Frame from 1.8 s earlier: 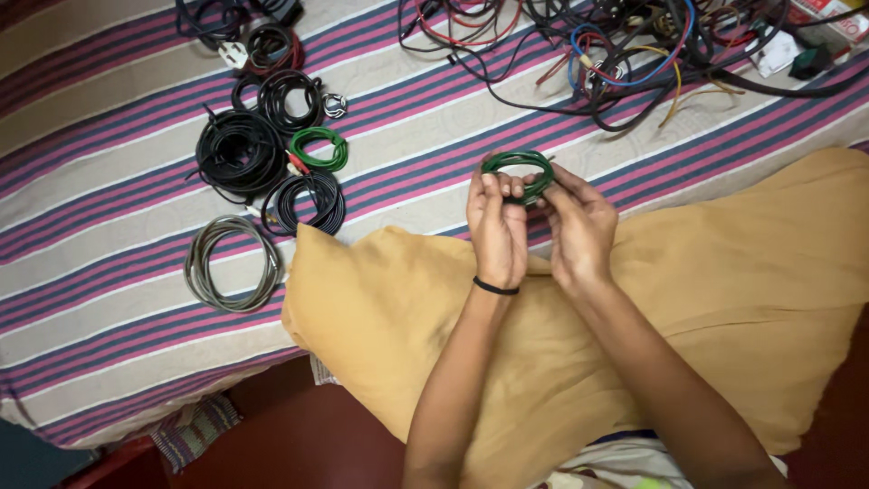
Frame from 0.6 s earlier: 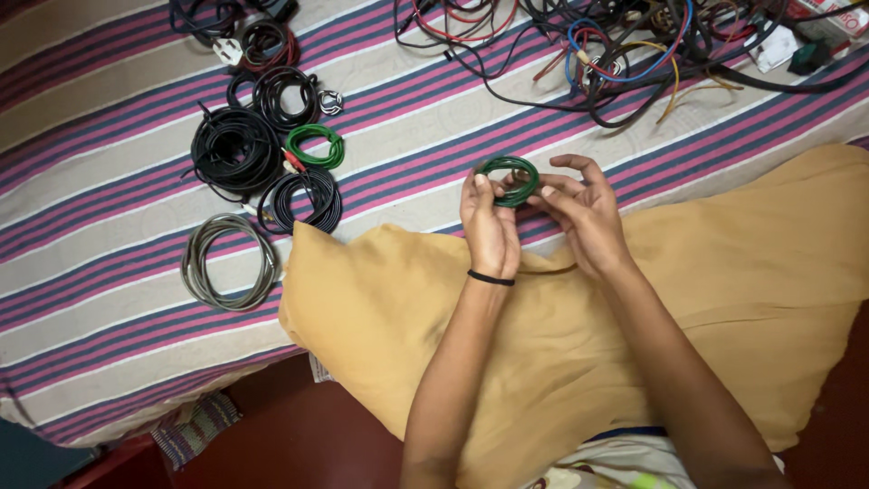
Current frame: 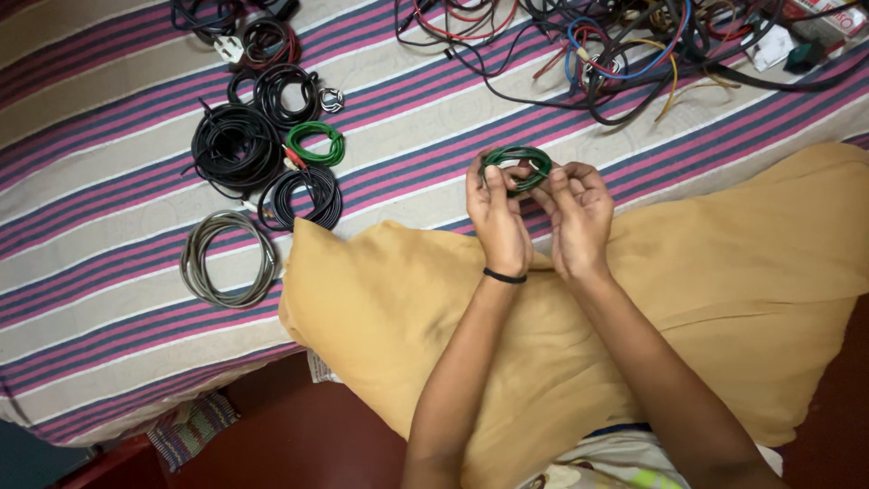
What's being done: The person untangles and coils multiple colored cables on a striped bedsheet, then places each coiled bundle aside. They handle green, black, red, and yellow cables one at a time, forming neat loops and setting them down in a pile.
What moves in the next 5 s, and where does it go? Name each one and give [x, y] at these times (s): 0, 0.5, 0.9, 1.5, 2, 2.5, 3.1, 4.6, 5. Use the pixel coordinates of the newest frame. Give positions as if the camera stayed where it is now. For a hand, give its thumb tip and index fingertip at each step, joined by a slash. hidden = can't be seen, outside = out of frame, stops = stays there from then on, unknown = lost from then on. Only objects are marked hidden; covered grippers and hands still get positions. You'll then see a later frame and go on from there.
dark green wire coil: [516, 171] [505, 168] [499, 169] [487, 162] [422, 174] [306, 138] [324, 57] [314, 50] [314, 50]
red and black lead with connectors: [458, 22] [458, 22] [458, 22] [458, 22] [458, 22] [458, 22] [458, 22] outside [564, 65]
left hand: [492, 171]/[492, 152] [479, 169]/[486, 151] [487, 177]/[480, 154] [481, 170]/[474, 147] [393, 170]/[401, 151] [327, 197]/[328, 188] [335, 189]/[335, 180] [468, 158]/[469, 144] [462, 150]/[499, 134]
right hand: [558, 173]/[559, 171] [550, 169]/[551, 168] [534, 165]/[530, 158] [509, 168]/[521, 128] [447, 177]/[448, 145] [323, 126]/[336, 119] [339, 56]/[356, 55] outside [622, 220]/[598, 198]

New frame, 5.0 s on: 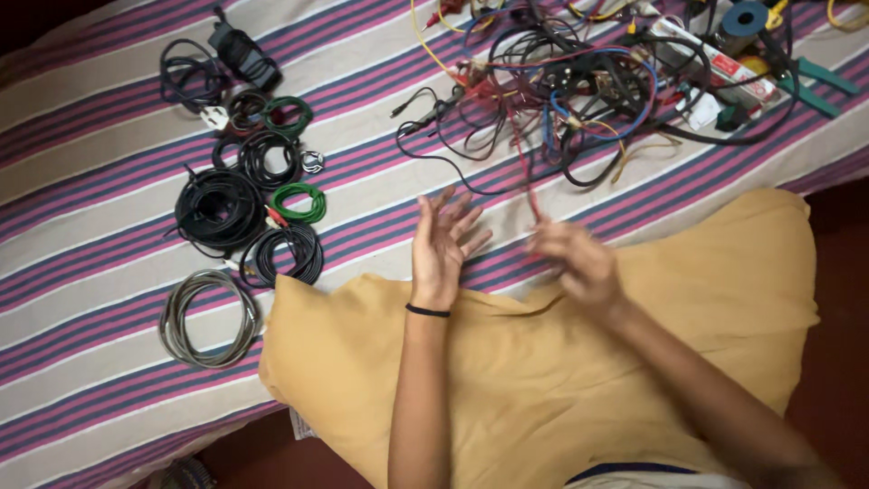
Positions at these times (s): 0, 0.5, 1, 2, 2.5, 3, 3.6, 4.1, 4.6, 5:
short thick gray cable: hidden hidden hidden hidden hidden hidden [444, 136] [439, 150] [471, 222] [498, 218]
red and black lead with connectors: [505, 129] [512, 198] [501, 188] [473, 146] [468, 143] [468, 133] stops
blue and red wire loop: [600, 98] [600, 98] [600, 98] [552, 55] [590, 14] [576, 82] stops
left hand: [421, 201]/[455, 187] [514, 235]/[518, 215] [488, 260]/[488, 253] [500, 208]/[457, 188] [465, 203]/[444, 189] [472, 197]/[449, 166] [419, 206]/[439, 210] [402, 210]/[426, 210] [472, 210]/[470, 208] [486, 220]/[498, 251]
right hand: [566, 260]/[542, 240] [543, 285]/[518, 266] [634, 123]/[655, 103] [531, 15]/outside outside unknown

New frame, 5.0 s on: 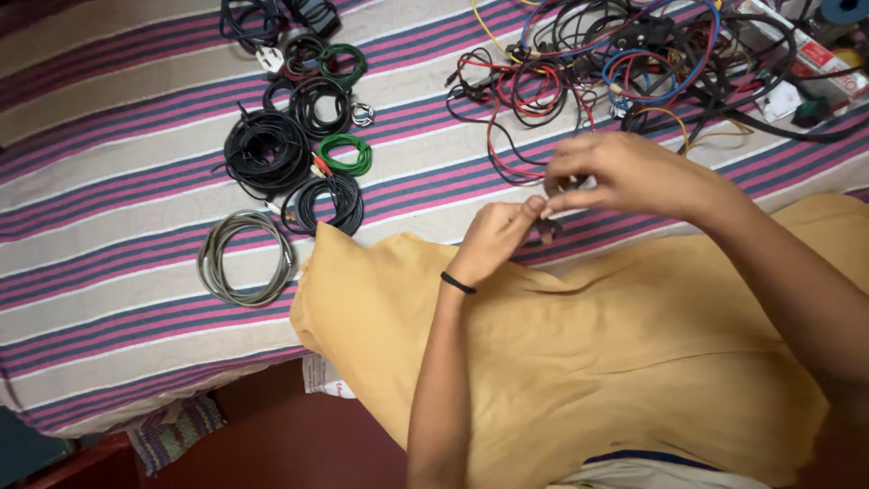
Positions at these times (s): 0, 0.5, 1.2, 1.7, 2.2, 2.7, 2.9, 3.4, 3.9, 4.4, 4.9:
short thick gray cable: [554, 197] [515, 203] [496, 198] [506, 200] [480, 179] [464, 170] [465, 163] [374, 181] [275, 219] [290, 223] [290, 223]
thin yellow wire: [683, 133] [683, 133] [683, 133] [683, 133] [683, 133] [683, 133] [683, 133] [683, 133] [683, 133] [683, 133] [700, 146]
left hand: [540, 197]/[547, 232] [491, 168]/[500, 172] [461, 166]/[496, 173] [481, 167]/[499, 192] [451, 169]/[469, 167] [449, 176]/[448, 164] [455, 176]/[450, 163] [367, 203]/[352, 198] [317, 225]/[297, 223] [372, 193]/[361, 181] [546, 206]/[544, 187]
right hand: [553, 213]/[552, 197] [527, 204]/[537, 157] [515, 210]/[512, 191] [532, 203]/[523, 187] [505, 218]/[505, 190] [514, 185]/[518, 170] [513, 169]/[518, 155] [407, 177]/[411, 163] [303, 203]/[300, 184] [478, 154]/[472, 140] [692, 143]/[697, 121]

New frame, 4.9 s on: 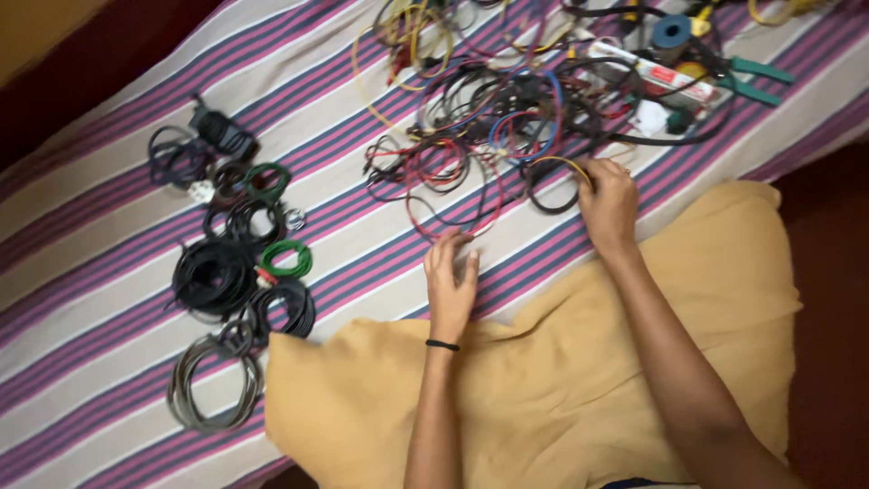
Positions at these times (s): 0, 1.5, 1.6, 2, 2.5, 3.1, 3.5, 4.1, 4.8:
thin red and black wire: hidden hidden hidden [419, 269] [398, 258] [430, 261] [478, 305] [497, 302] [482, 276]
thin yellow wire: [584, 174] [544, 230] stops
left hand: [472, 257]/[466, 239] [455, 241]/[453, 225] [445, 243]/[444, 223] [365, 254]/[418, 235] [267, 295]/[313, 279] [265, 299]/[294, 272] [407, 251]/[362, 227] [506, 301]/[508, 270] [463, 280]/[461, 276]

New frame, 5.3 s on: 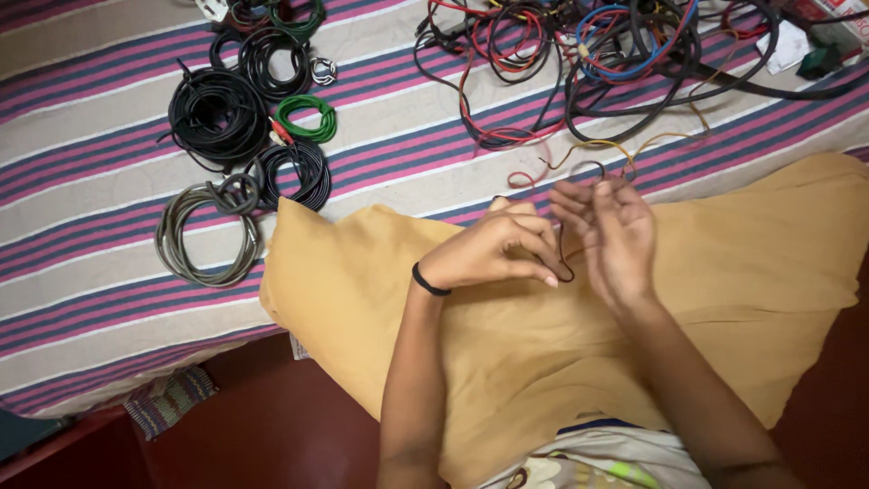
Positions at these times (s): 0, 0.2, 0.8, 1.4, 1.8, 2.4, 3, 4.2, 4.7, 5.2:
thin red and black wire: [563, 217] [549, 216] [546, 224] [607, 161] [543, 232] [633, 166] [652, 152] [550, 208] [579, 196] [565, 186]
left hand: [553, 287]/[553, 277] [537, 247]/[538, 238] [519, 184]/[522, 178] [545, 193]/[548, 185] [530, 220]/[500, 202] [547, 197]/[542, 188] [504, 198]/[511, 199] [544, 201]/[531, 187] [559, 195]/[566, 176] [553, 173]/[552, 169]
right hand: [604, 191]/[594, 190] [551, 217]/[544, 215] [584, 249]/[563, 246] [629, 158]/[619, 147] [567, 239]/[563, 255] [716, 162]/[727, 162] [641, 160]/[654, 134] [568, 186]/[536, 206] [604, 167]/[593, 197] [581, 166]/[582, 163]

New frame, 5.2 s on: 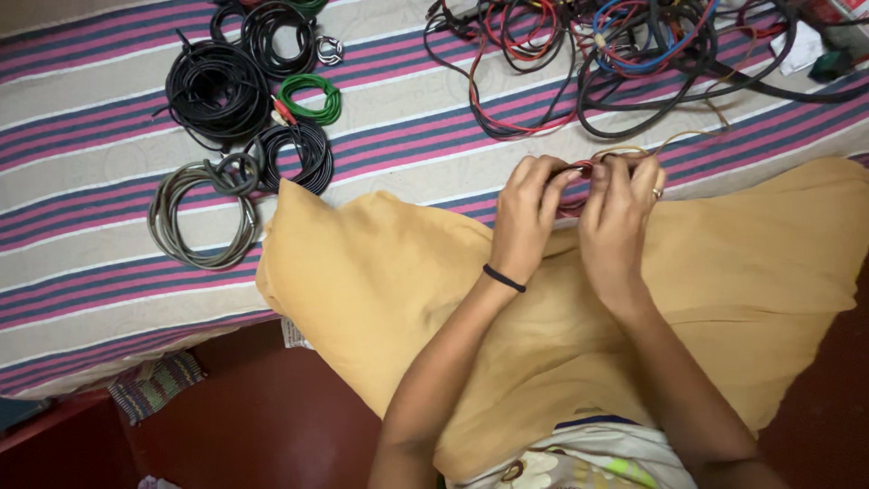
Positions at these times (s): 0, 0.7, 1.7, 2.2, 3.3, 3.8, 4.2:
thin red and black wire: [577, 186] [532, 172] [557, 187] [557, 183] [572, 196] [569, 189] [561, 181]
left hand: [566, 172]/[564, 169] [512, 143]/[517, 158] [549, 152]/[550, 165] [546, 151]/[546, 159] [569, 162]/[566, 169] [550, 152]/[556, 169] [552, 152]/[548, 159]
right hand: [596, 167]/[596, 164] [617, 157]/[619, 140] [577, 180]/[575, 158] [582, 170]/[572, 159] [586, 208]/[575, 195] [584, 180]/[592, 153] [569, 176]/[578, 161]

